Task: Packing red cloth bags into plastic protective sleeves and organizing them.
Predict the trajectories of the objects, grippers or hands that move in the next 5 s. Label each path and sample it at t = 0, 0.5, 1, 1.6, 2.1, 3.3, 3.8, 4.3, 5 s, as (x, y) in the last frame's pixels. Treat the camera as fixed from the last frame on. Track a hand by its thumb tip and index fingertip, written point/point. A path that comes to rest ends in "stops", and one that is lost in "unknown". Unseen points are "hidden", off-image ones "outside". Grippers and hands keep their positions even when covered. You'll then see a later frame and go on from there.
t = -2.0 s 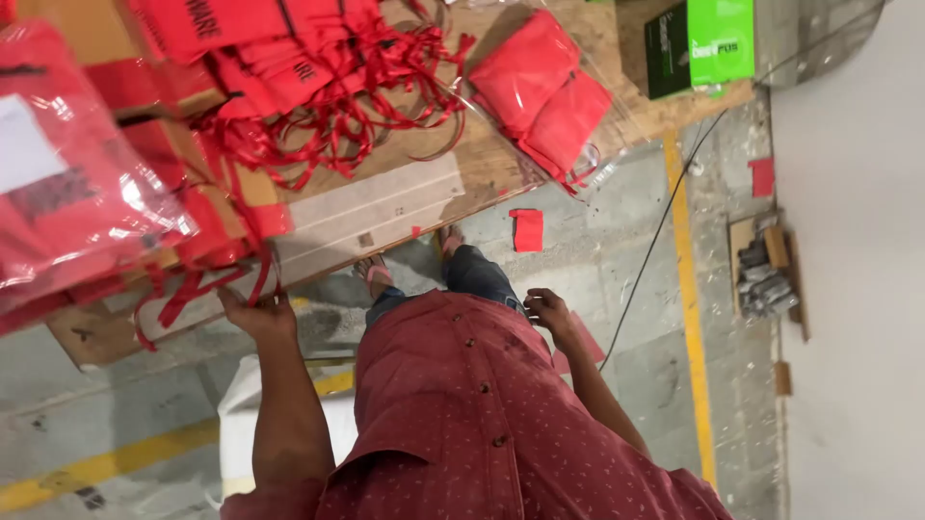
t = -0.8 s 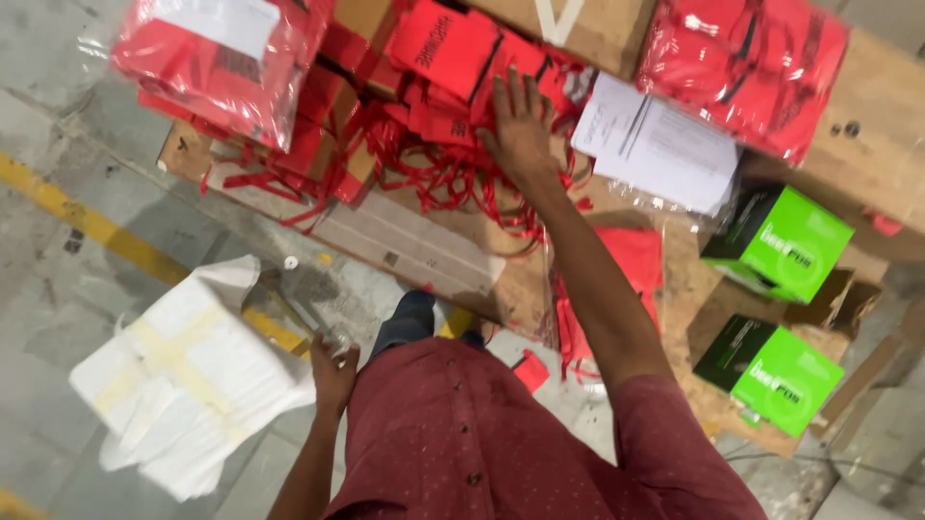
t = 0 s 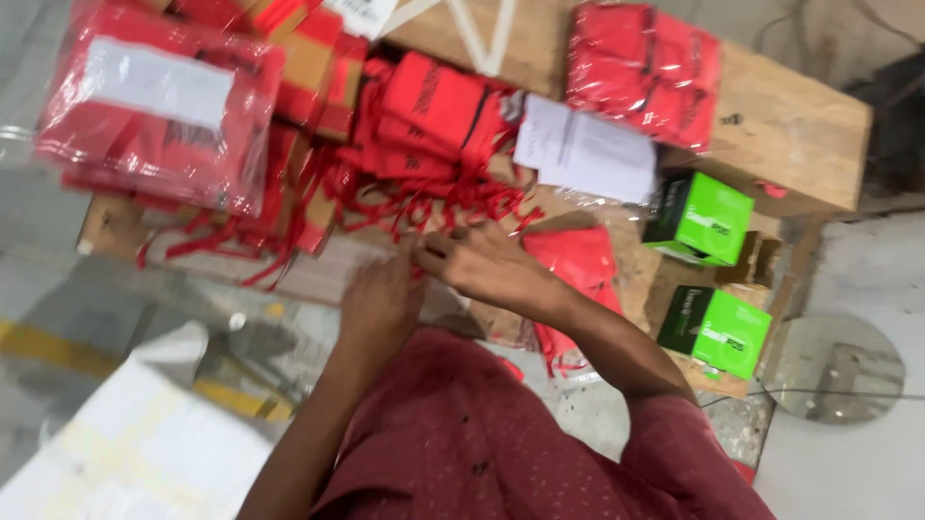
red cloth hardware bag: (372, 189) (332, 330) (311, 322) hidden hidden hidden hidden hidden hidden
red cloth hardware bag: (438, 104) (438, 104) (461, 128) (372, 294) (345, 251) (373, 310) (388, 330) (393, 344) (320, 334)
left hand: (424, 280)/(411, 236) (339, 331)/(342, 325) (307, 320)/(327, 306) (305, 313)/(347, 285) (331, 278)/(337, 254) (345, 325)/(359, 299) (358, 328)/(369, 301) (355, 323)/(370, 304) (291, 336)/(297, 319)
right hand: (446, 260)/(427, 245) (433, 148)/(433, 104) (479, 143)/(472, 144) (408, 314)/(395, 306) (367, 368)/(345, 349) (329, 320)/(301, 271) (351, 309)/(309, 316) (337, 324)/(306, 327) (388, 160)/(397, 107)

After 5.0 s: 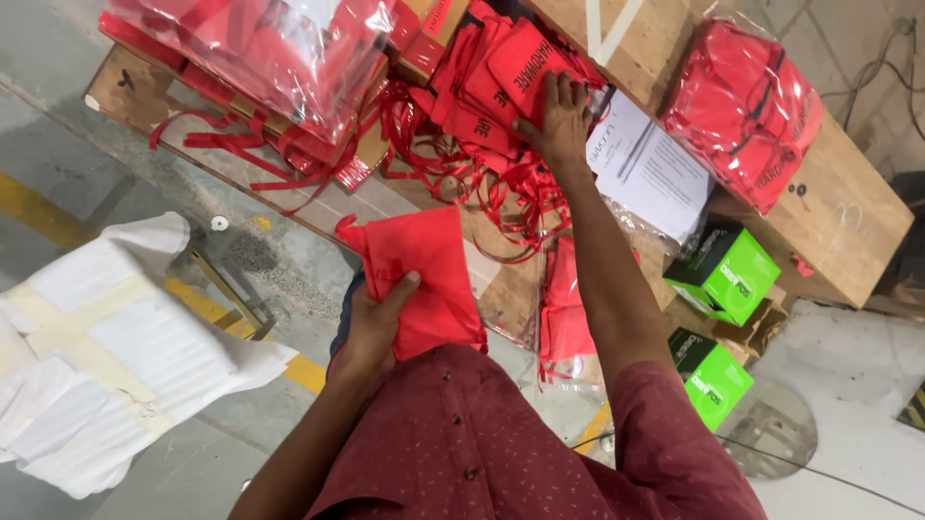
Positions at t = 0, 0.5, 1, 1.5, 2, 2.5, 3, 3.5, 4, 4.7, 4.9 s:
red cloth hardware bag: (422, 280) (425, 244) hidden hidden hidden hidden hidden hidden hidden hidden hidden
red cloth hardware bag: (533, 69) (576, 112) (500, 252) (502, 259) (491, 214) (503, 220) (559, 336) (527, 328) (481, 267) (387, 267) (398, 258)
left hand: (414, 278)/(415, 261) (420, 243)/(420, 228) (484, 249)/(492, 230) (458, 251)/(478, 233) (487, 237)/(487, 214) (496, 236)/(495, 214) (534, 329)/(540, 315) (521, 304)/(521, 286) (457, 288)/(468, 264) (376, 268)/(376, 257) (388, 257)/(389, 248)
right hand: (518, 120)/(554, 69) (614, 117)/(626, 97) (531, 268)/(521, 248) (529, 271)/(523, 256) (518, 338)/(535, 298) (635, 416)/(635, 392) (526, 259)/(531, 237) (514, 277)/(503, 263) (457, 331)/(473, 274) (498, 120)/(499, 66) (511, 116)/(510, 86)

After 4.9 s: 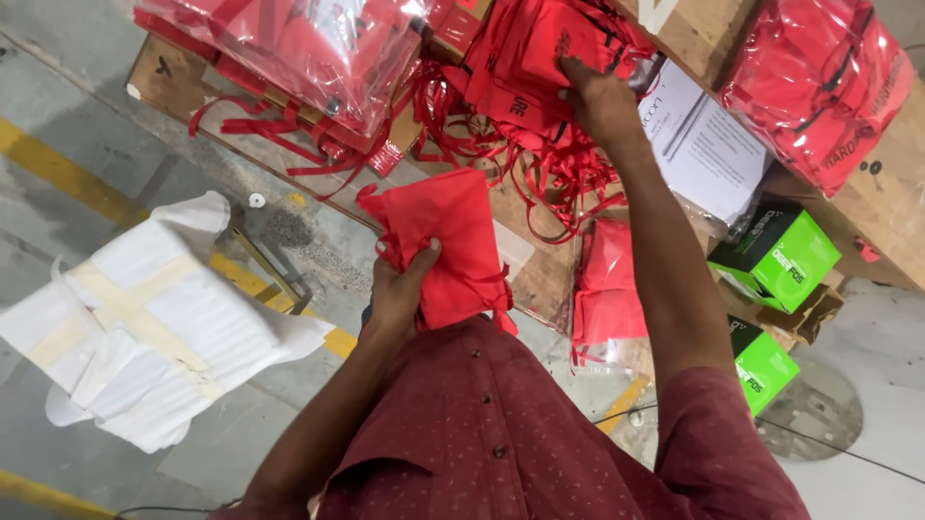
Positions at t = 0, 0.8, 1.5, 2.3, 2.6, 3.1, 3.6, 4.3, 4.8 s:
red cloth hardware bag: (445, 247) (547, 225) hidden hidden hidden hidden hidden hidden hidden
red cloth hardware bag: (567, 46) (653, 211) (590, 208) (625, 246) (616, 293) (606, 299) (589, 299) (593, 391) (603, 412)
left hand: (436, 247)/(436, 236) (538, 221)/(540, 216) (577, 214)/(584, 211) (618, 248)/(617, 229) (592, 274)/(591, 278) (609, 317)/(607, 292) (596, 316)/(601, 289) (616, 412)/(632, 390) (629, 351)/(652, 331)
right hand: (563, 92)/(563, 58) (659, 242)/(674, 229) (632, 280)/(644, 254) (681, 326)/(694, 303) (672, 273)/(678, 263) (640, 264)/(655, 269) (599, 304)/(684, 270) (577, 393)/(569, 377) (612, 419)/(606, 393)

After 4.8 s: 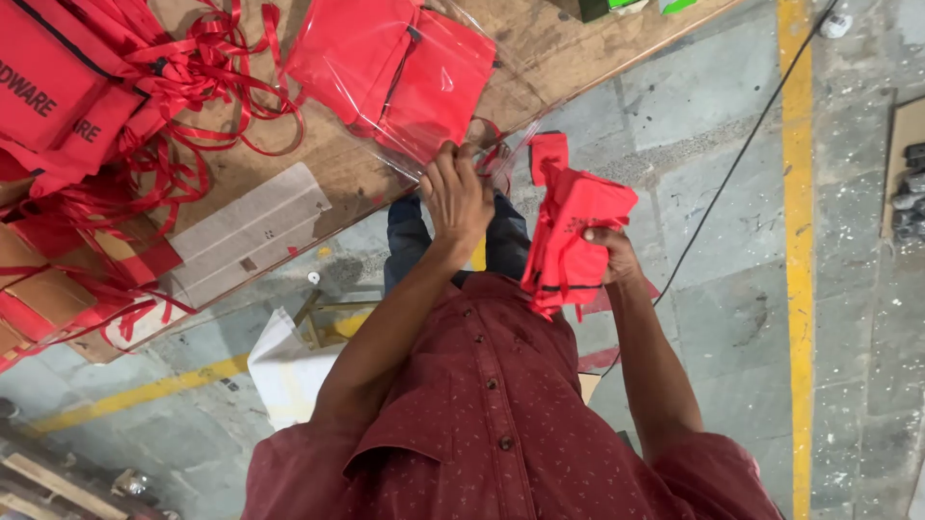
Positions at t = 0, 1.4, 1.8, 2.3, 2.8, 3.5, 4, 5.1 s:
clear plastic sleeve with red bags: (396, 81) (413, 73) (414, 74) (424, 78) (427, 80) (410, 80) (415, 75) (436, 60)
red cloth hardware bag: (577, 237) (514, 146) (491, 170) (513, 150) (500, 134) (486, 115) (461, 103) (467, 93)
left hand: (486, 181)/(465, 144) (479, 191)/(481, 173) (476, 192)/(478, 173) (456, 184)/(444, 158) (457, 201)/(450, 172) (461, 191)/(456, 184) (472, 189)/(468, 159) (498, 181)/(502, 139)
right hand: (587, 237)/(571, 209) (525, 142)/(525, 129) (502, 163)/(494, 127) (532, 139)/(526, 113) (523, 123)/(522, 103) (521, 96)/(522, 90) (497, 120)/(495, 104) (512, 93)/(518, 102)

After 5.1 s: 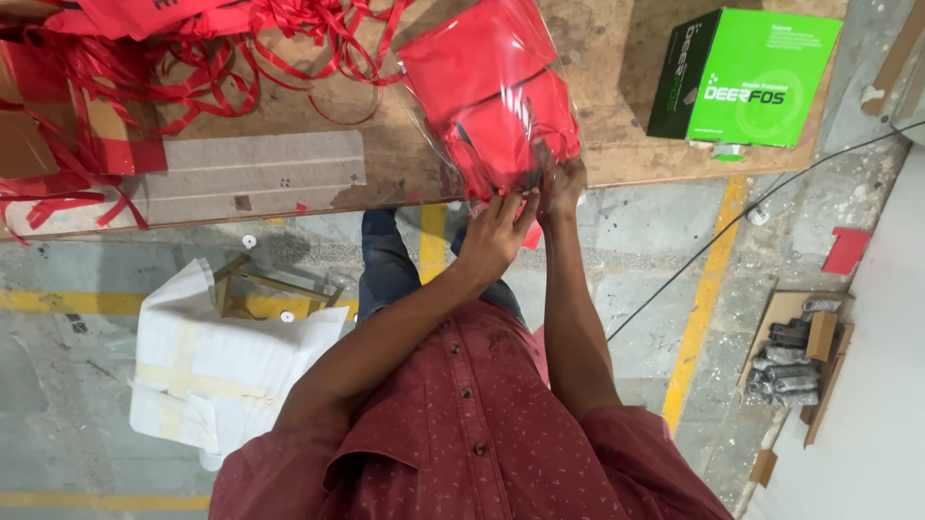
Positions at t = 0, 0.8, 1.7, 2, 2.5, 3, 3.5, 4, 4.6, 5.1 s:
red cloth hardware bag: hidden hidden outside outside outside (325, 213) (404, 283) (396, 277) (439, 243) (412, 239)
left hand: (515, 227)/(533, 191) (515, 234)/(530, 202) (262, 73)/(222, 7) outside outside (268, 226)/(287, 218) (394, 310)/(398, 281) (365, 313)/(380, 279) (396, 276)/(404, 251) (374, 268)/(382, 226)
right hand: (545, 148)/(546, 157) (468, 170)/(472, 117) (534, 250)/(551, 223) (546, 315)/(568, 293) (537, 298)/(548, 287) (338, 216)/(401, 123) (472, 327)/(520, 292) (525, 283)/(505, 285) (444, 268)/(449, 240) (531, 324)/(509, 248)

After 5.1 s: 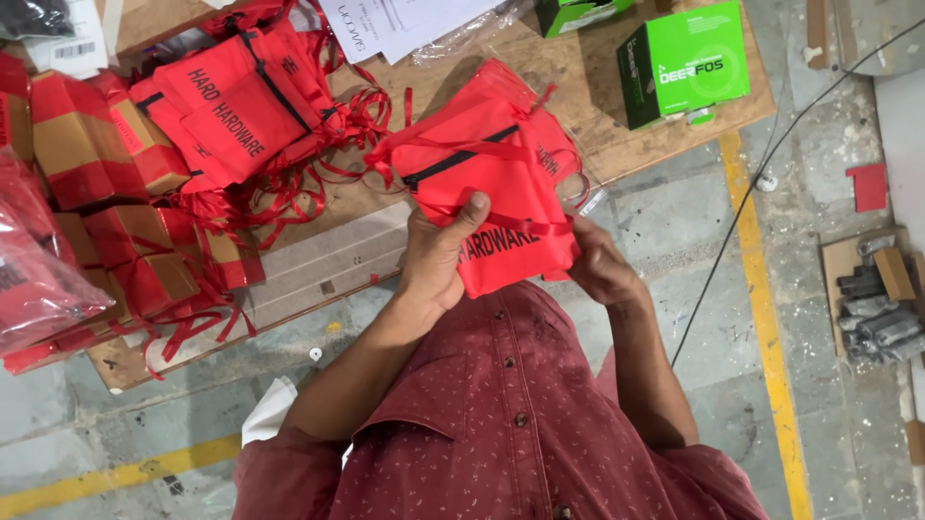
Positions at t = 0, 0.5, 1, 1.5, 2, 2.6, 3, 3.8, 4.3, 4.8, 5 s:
clear plastic sleeve with red bags: (509, 110) (509, 110) (509, 110) (509, 110) (534, 106) (563, 103) (565, 104) (565, 96) (554, 107) stops
red cloth hardware bag: (487, 204) (498, 207) (557, 240) (644, 280) (619, 246) (584, 219) (575, 204) (543, 163) (559, 149) (549, 155) (545, 150)
left hand: (478, 200)/(473, 179) (499, 214)/(499, 193) (556, 248)/(540, 211) (580, 205)/(568, 158) (569, 198)/(579, 177) (589, 191)/(596, 176) (593, 193)/(596, 179) (595, 192)/(602, 177) (602, 197)/(601, 184) (597, 205)/(601, 175) (602, 207)/(609, 176)
right hand: (591, 263)/(553, 224) (529, 283)/(536, 183) (558, 288)/(554, 241) (641, 310)/(641, 287) (626, 276)/(616, 250) (598, 243)/(581, 221) (590, 223)/(571, 198) (567, 183)/(566, 165) (600, 184)/(596, 163) (590, 196)/(601, 174) (584, 182)/(591, 158)

